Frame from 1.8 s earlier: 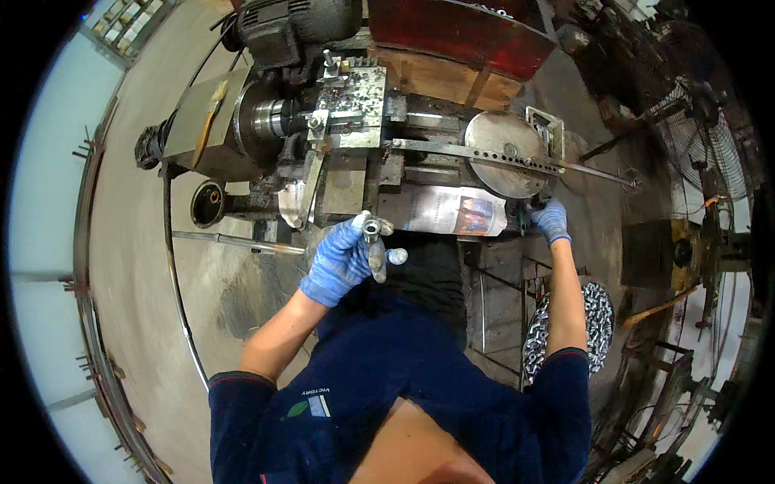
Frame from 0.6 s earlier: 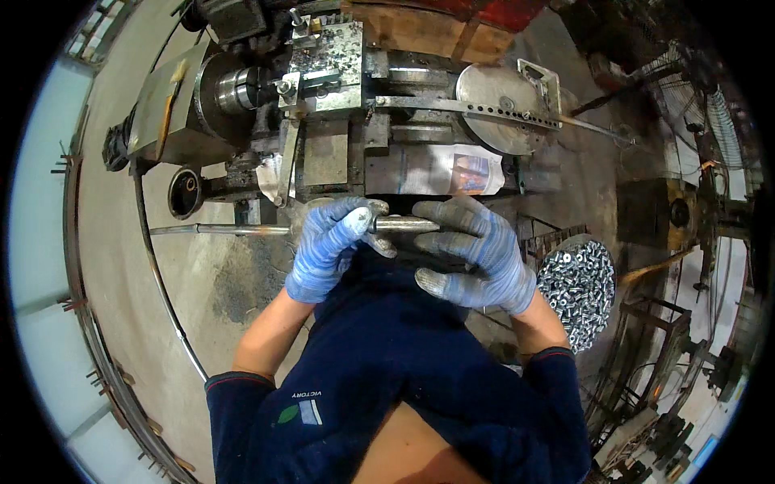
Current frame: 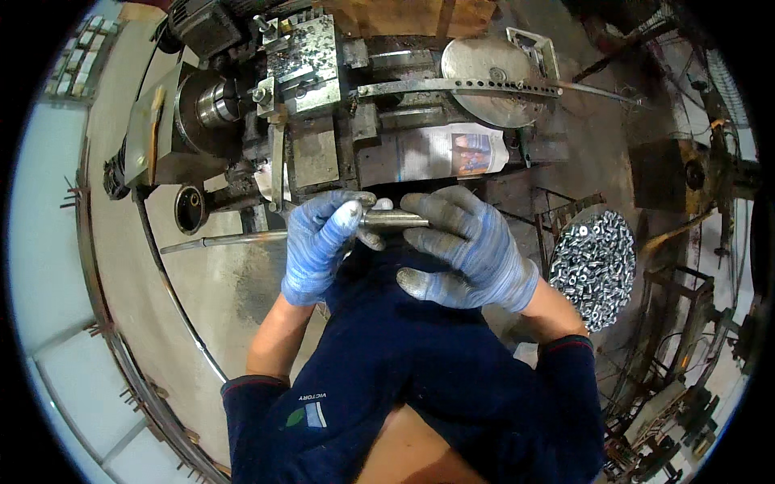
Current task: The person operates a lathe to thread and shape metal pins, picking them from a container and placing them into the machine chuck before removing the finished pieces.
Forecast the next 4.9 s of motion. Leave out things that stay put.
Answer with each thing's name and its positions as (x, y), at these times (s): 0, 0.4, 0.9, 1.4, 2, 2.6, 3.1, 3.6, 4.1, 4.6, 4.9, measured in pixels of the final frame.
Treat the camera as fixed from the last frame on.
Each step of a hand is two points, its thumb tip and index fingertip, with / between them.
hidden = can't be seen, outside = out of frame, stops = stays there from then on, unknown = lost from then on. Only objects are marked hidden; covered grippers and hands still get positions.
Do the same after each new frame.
short hollow metal pin: (361, 218) (365, 216) (370, 214) (381, 213) (374, 209) (376, 209) (390, 224) (414, 209) outside hidden hidden
steel gauge rod: (396, 219) (404, 219) (395, 219) (406, 217) (400, 213) (398, 213) (414, 229) (426, 215) (504, 197) (520, 130) hidden
left hand: (356, 207)/(368, 204) (361, 211)/(375, 207) (368, 199)/(372, 215) (378, 206)/(382, 219) (377, 207)/(380, 202) (375, 200)/(377, 215) (390, 233)/(400, 209) (417, 212)/(407, 212) outside (234, 80)/(235, 60) (199, 161)/(203, 151)
right hand: (410, 281)/(411, 231) (416, 279)/(422, 235) (387, 268)/(400, 233) (398, 252)/(411, 236) (388, 240)/(401, 236) (386, 248)/(402, 236) (433, 201)/(427, 241) (434, 214)/(425, 233) (510, 209)/(492, 213) (519, 130)/(528, 129) (523, 134)/(527, 135)

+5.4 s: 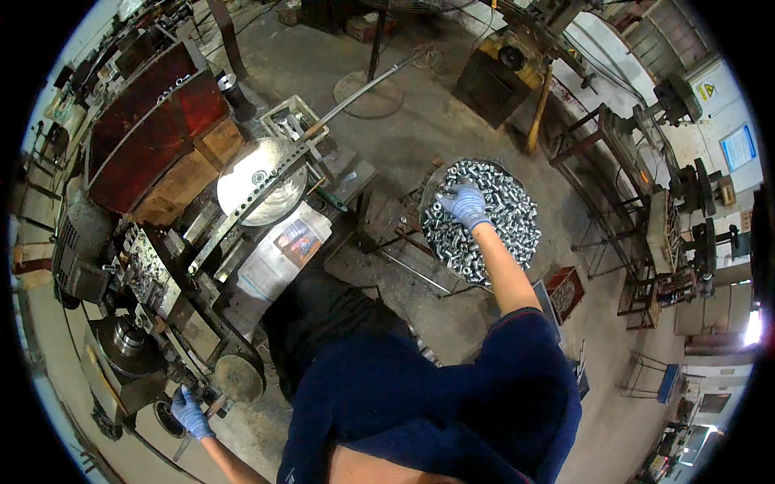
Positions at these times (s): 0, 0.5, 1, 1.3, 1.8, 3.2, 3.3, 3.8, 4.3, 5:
short hollow metal pin: hidden hidden hidden hidden (231, 235) (130, 328) stops
wooden-handled brush: (104, 380) (104, 380) (104, 380) (104, 380) (104, 380) (104, 380) (104, 380) (109, 371) (150, 321) (115, 361)
long curved chuck lever: (159, 459) (159, 459) (159, 459) (159, 459) (159, 459) outside outside outside stops
left hand: (184, 387)/(185, 385) (187, 384)/(189, 385) (189, 384)/(190, 389) (189, 382)/(191, 387) (173, 402)/(172, 402) outside outside (122, 390)/(106, 391) (148, 344)/(144, 342) (121, 398)/(110, 394)
right hand: (438, 196)/(452, 188) (436, 181)/(450, 170) (441, 172)/(448, 168) (443, 163)/(452, 161) (245, 250)/(242, 239) (126, 337)/(128, 314) (133, 348)/(128, 323) (226, 256)/(227, 240) (286, 228)/(292, 223) (321, 125)/(321, 107)

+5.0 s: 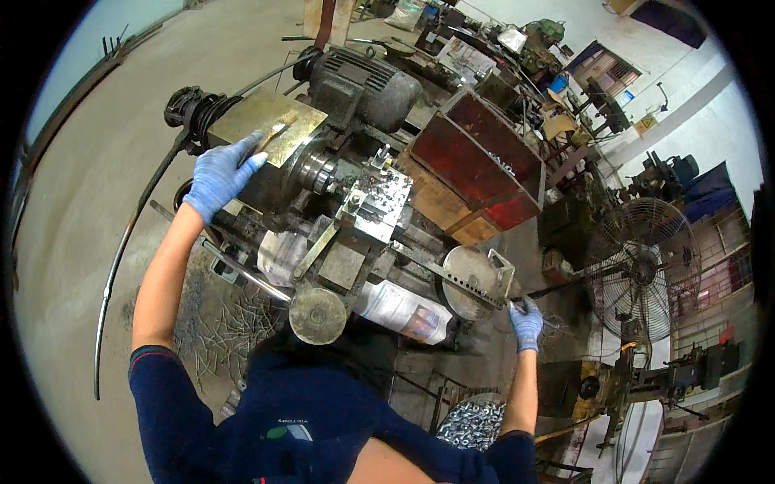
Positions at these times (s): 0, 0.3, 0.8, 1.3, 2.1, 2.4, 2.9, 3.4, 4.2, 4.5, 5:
straight steel feed lever: (535, 317) (532, 322) (520, 372) (508, 369) (496, 381) (496, 379) (495, 380) stops
left hand: (258, 157)/(253, 135) (162, 239)/(166, 250) (220, 254)/(218, 248) (162, 220)/(170, 234) (187, 210)/(188, 219) stops
right hand: (510, 304)/(521, 298) (515, 321)/(531, 314) (502, 357)/(512, 359) (518, 403)/(524, 408) (501, 436)/(507, 443) (502, 436)/(507, 441) (498, 439)/(506, 444) (498, 438)/(504, 446) (491, 445)/(502, 450) stops

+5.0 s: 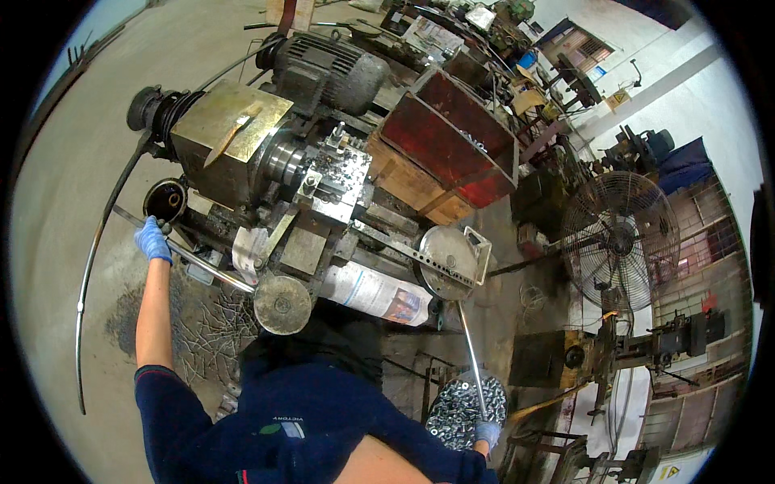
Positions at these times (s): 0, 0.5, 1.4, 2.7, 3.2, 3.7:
straight steel feed lever: (473, 361) (472, 361) (491, 347) (514, 282) stops
left hand: (152, 214)/(154, 216) (152, 215)/(153, 216) (151, 216)/(152, 219) (199, 266)/(194, 264) (165, 271)/(165, 273) (77, 230)/(76, 233)
right hand: (478, 423)/(488, 428) (479, 425)/(487, 428) (484, 344)/(490, 346) (392, 268)/(395, 279) (330, 222)/(323, 228) (290, 189)/(310, 177)

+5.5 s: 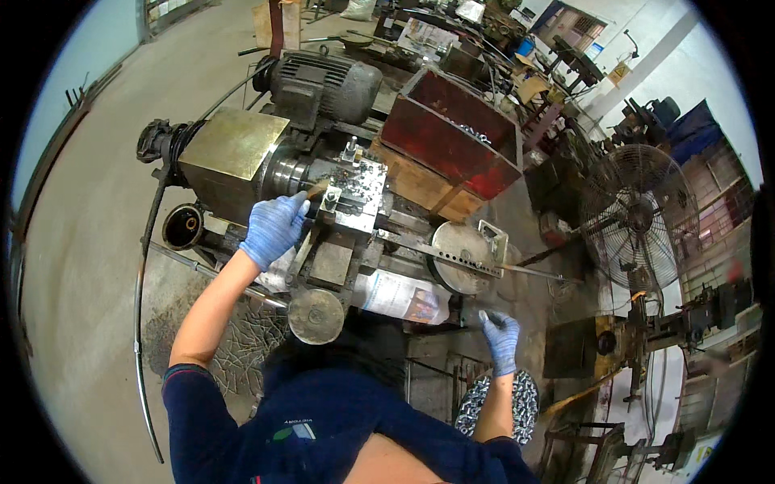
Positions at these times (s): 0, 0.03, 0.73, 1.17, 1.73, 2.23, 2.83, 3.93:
short hollow metal pin: hidden hidden hidden hidden hidden (484, 339) (369, 277) (304, 183)
wooden-handled brush: (306, 195) (309, 194) (243, 143) stops
long curved chuck lever: (144, 254) (144, 254) (144, 254) (144, 254) (144, 254) (144, 254) (144, 254) (139, 275)
left hand: (305, 205)/(302, 195) (306, 206)/(304, 197) (232, 166)/(227, 146) (252, 249)/(249, 247) (255, 253)/(247, 259) (299, 242)/(298, 244) (365, 277)/(348, 288) (143, 307)/(138, 314)
right hand: (481, 316)/(486, 313) (481, 316)/(485, 313) (527, 362)/(527, 367) (504, 391)/(507, 398) (488, 374)/(499, 369) (483, 345)/(484, 343) (352, 312)/(358, 299) (299, 204)/(313, 193)

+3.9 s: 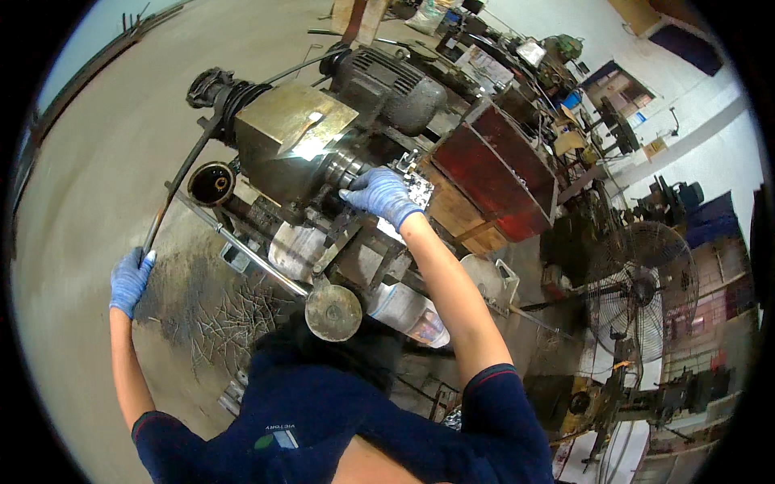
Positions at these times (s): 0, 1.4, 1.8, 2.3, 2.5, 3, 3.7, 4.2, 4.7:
long curved chuck lever: (157, 220) (156, 200) stops
straight steel feed lever: (541, 323) (541, 323) (541, 323) (541, 323) (537, 322) (499, 379) (483, 385) stops
lathe carriage with tool block: (406, 197) (406, 197) (406, 197) (406, 197) (406, 197) (409, 203) (390, 197) stops
metal disc with perforated link bar: (484, 284) (484, 284) (484, 284) (484, 284) (484, 284) (481, 293) (470, 293) stops
left hand: (150, 253)/(142, 259) (228, 255)/(224, 249) (203, 237)/(198, 231) (193, 193)/(187, 205) (189, 191)/(185, 201) (195, 198)/(196, 201) (198, 200)/(199, 202) stops
right hand: (344, 199)/(358, 192) (492, 288)/(498, 293) (518, 332)/(533, 324) (520, 335)/(538, 324) (521, 327)/(534, 319) (499, 404)/(505, 408) (488, 448)/(494, 452) stops

